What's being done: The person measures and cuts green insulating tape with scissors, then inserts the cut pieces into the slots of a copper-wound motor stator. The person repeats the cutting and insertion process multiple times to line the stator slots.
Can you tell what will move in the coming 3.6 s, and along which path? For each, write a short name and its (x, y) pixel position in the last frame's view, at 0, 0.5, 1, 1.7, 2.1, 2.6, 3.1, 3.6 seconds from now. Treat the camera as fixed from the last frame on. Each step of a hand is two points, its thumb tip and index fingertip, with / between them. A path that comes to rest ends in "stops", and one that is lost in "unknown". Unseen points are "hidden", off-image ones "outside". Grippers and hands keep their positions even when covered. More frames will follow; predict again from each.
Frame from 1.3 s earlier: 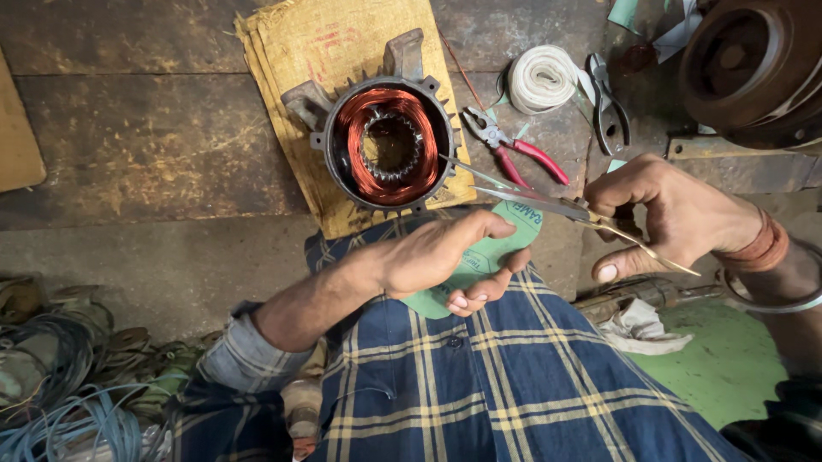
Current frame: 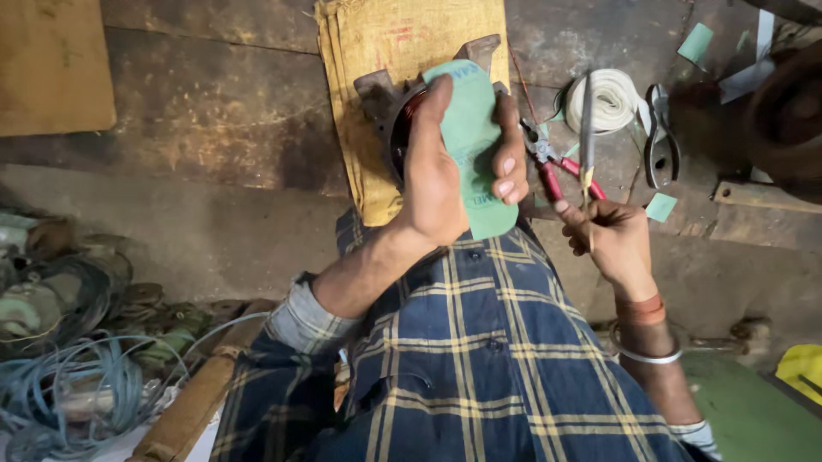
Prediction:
brass-handled scissors: (587, 164) (557, 172) (547, 116) stops
green insulating paper piece: (470, 148) (440, 134) (433, 155) (438, 303) (401, 312) (298, 187) (379, 179) (348, 171)
green insulating paper piece: hidden hidden hidden hidden hidden (541, 168) (583, 114) (498, 115)
left hand: (440, 84)/(507, 124) (408, 95)/(454, 112) (432, 145)/(453, 135) (478, 312)/(472, 299) (420, 323)/(425, 256) (329, 148)/(318, 130) (400, 174)/(407, 145) (382, 151)/(387, 130)
right hand: (562, 207)/(570, 231) (547, 209)/(563, 216) (566, 191)/(552, 186) (474, 270)/(430, 236) (402, 296)/(402, 263) (552, 163)/(569, 146) (591, 117)/(618, 122) (504, 132)/(513, 118)

